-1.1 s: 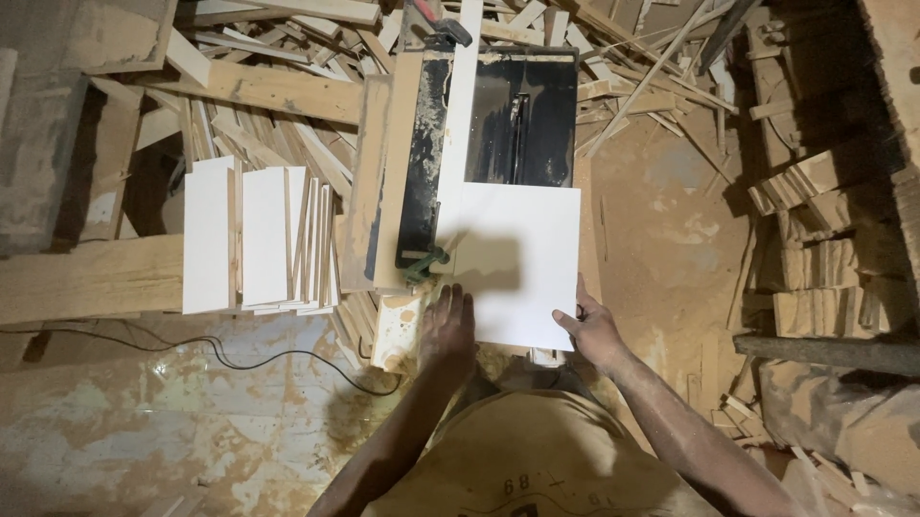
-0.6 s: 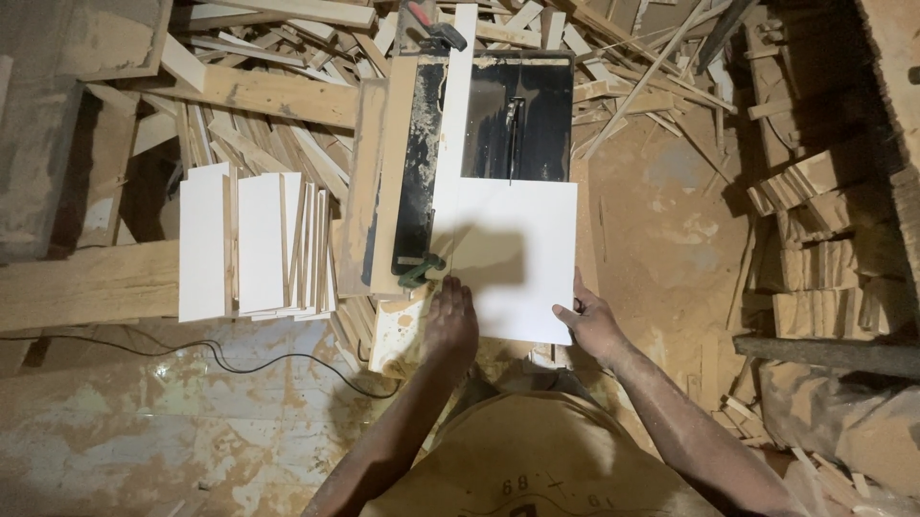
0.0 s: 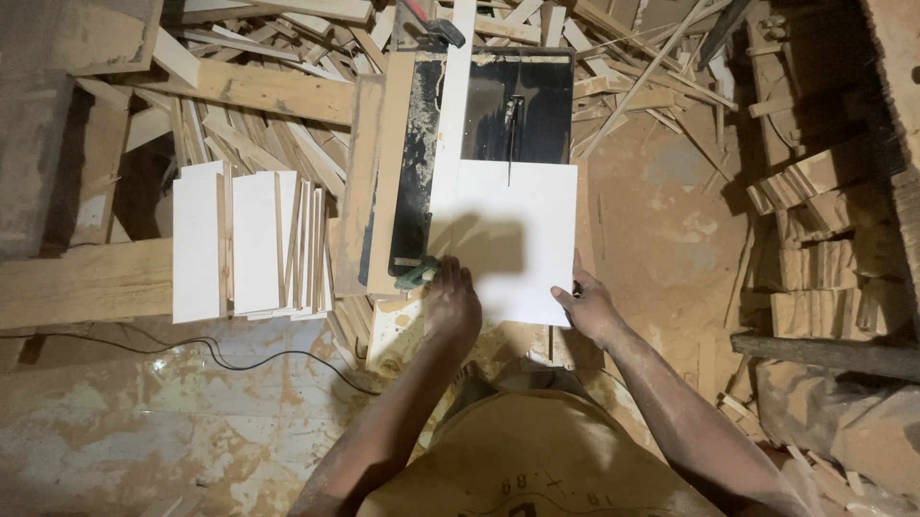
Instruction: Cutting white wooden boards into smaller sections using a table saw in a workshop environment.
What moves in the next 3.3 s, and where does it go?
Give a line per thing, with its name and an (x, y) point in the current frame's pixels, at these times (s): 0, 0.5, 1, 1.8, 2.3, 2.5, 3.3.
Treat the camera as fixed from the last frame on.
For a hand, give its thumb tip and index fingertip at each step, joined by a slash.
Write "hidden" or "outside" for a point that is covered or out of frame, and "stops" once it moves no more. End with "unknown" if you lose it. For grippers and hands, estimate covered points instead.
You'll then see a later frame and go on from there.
large white wooden board: (512, 241) (509, 219) (510, 201) (505, 185) (505, 179) (495, 171) (506, 144)
left hand: (465, 299)/(455, 269) (466, 284)/(466, 260) (466, 258)/(464, 229) (462, 266)/(455, 236) (458, 238)/(458, 213) (433, 247)/(432, 219) (455, 213)/(466, 177)
right hand: (553, 284)/(566, 269) (561, 261)/(578, 239) (559, 243)/(579, 217) (536, 245)/(555, 240) (539, 233)/(561, 209) (549, 222)/(566, 200) (553, 190)/(566, 165)

